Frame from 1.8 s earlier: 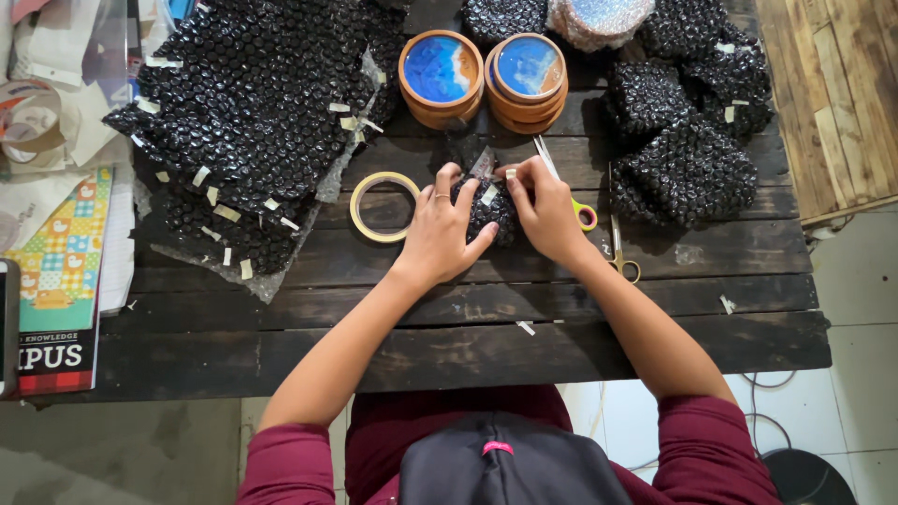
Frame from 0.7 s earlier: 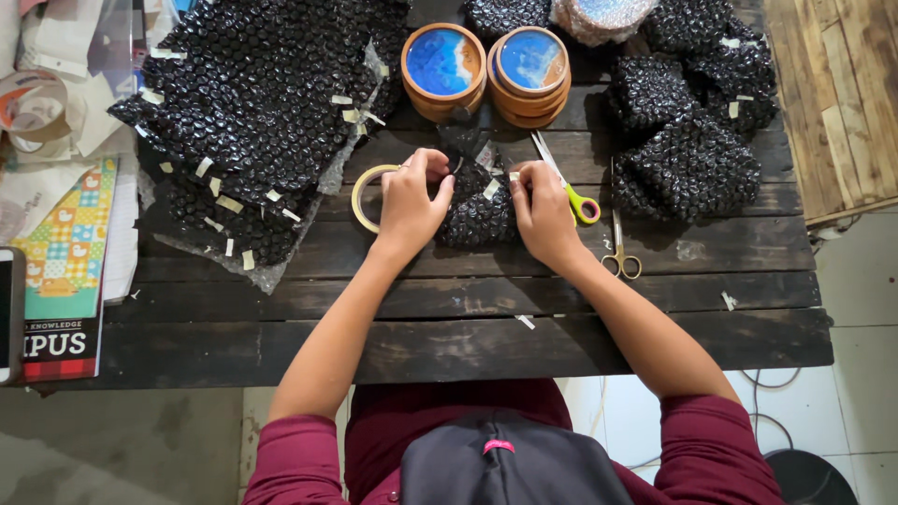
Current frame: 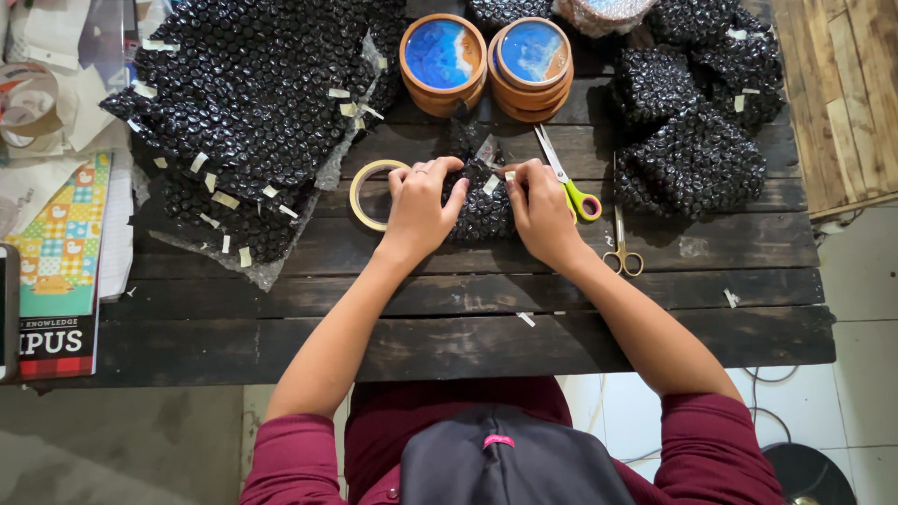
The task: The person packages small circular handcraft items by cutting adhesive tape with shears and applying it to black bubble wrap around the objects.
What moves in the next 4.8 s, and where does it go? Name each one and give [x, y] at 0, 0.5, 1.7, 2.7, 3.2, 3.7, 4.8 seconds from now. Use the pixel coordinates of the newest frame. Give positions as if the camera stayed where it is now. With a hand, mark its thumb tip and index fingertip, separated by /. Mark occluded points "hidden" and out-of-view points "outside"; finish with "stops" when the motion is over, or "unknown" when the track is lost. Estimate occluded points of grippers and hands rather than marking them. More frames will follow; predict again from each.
small piece of masking tape: [509, 175] [498, 178] [504, 171] [518, 195] [498, 217] [507, 197] hidden
left hand: [465, 182]/[461, 167] [462, 185]/[457, 176] [476, 202]/[469, 162] [481, 243]/[479, 173] [482, 230]/[483, 187] [477, 228]/[467, 200] [471, 241]/[459, 221]
right hand: [511, 182]/[518, 186] [496, 182]/[506, 191] [498, 190]/[508, 192] [517, 195]/[514, 202] [502, 214]/[496, 224] [505, 199]/[507, 205] [475, 212]/[474, 217]

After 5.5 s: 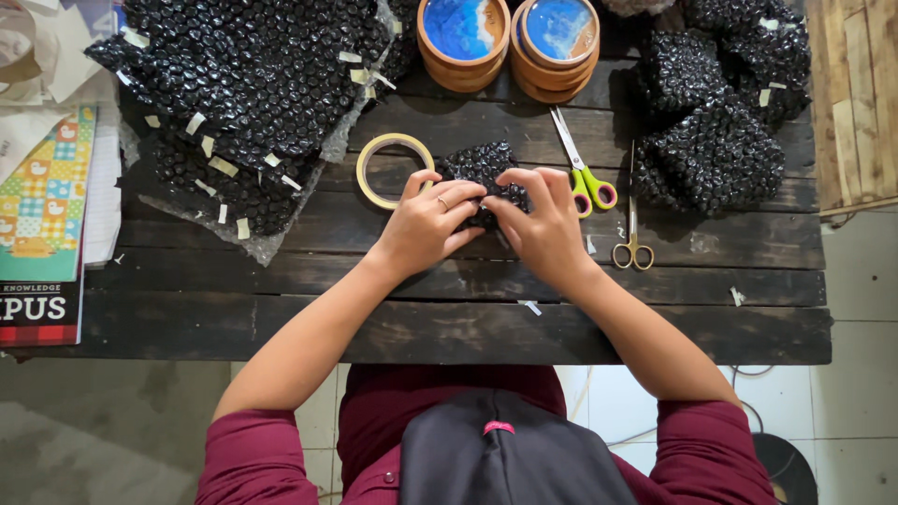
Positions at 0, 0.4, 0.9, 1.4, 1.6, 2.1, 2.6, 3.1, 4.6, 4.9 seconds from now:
black bubble-wrapped square package: [477, 180] [477, 181] [483, 183] [484, 183] [485, 182] [491, 184] [488, 190] [485, 191] [508, 179] [503, 175]
left hand: [486, 225]/[473, 211] [485, 223]/[467, 213] [484, 227]/[471, 213] [486, 228]/[473, 211] [485, 227]/[474, 210] [481, 218]/[474, 206] [426, 167]/[446, 177] [471, 209]/[460, 160] [475, 216]/[463, 208] [472, 211]/[458, 204]
right hand: [496, 203]/[490, 199] [496, 202]/[492, 206] [516, 217]/[487, 212] [515, 218]/[488, 208] [525, 217]/[490, 203] [530, 222]/[516, 160] [517, 203]/[520, 179] [512, 212]/[511, 189] [520, 201]/[529, 191] [527, 199]/[526, 191]

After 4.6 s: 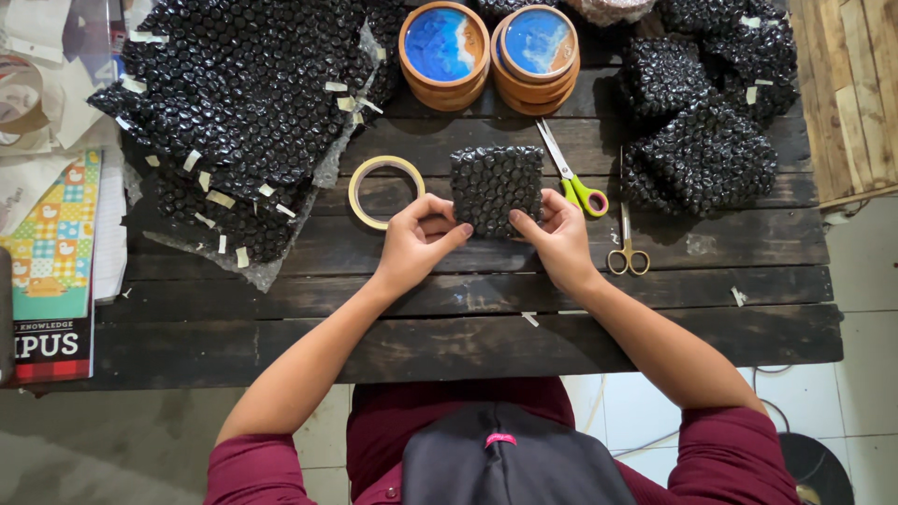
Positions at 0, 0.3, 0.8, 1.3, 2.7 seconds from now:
black bubble-wrapped square package: [497, 191] [492, 187] [496, 192] [508, 168] [684, 56]
left hand: [467, 229]/[455, 221] [463, 224]/[449, 218] [467, 230]/[451, 221] [467, 223]/[458, 210] [437, 203]/[439, 200]
right hand: [512, 211]/[520, 200] [519, 209]/[517, 200] [525, 212]/[532, 208] [537, 188]/[540, 176] [600, 112]/[592, 104]

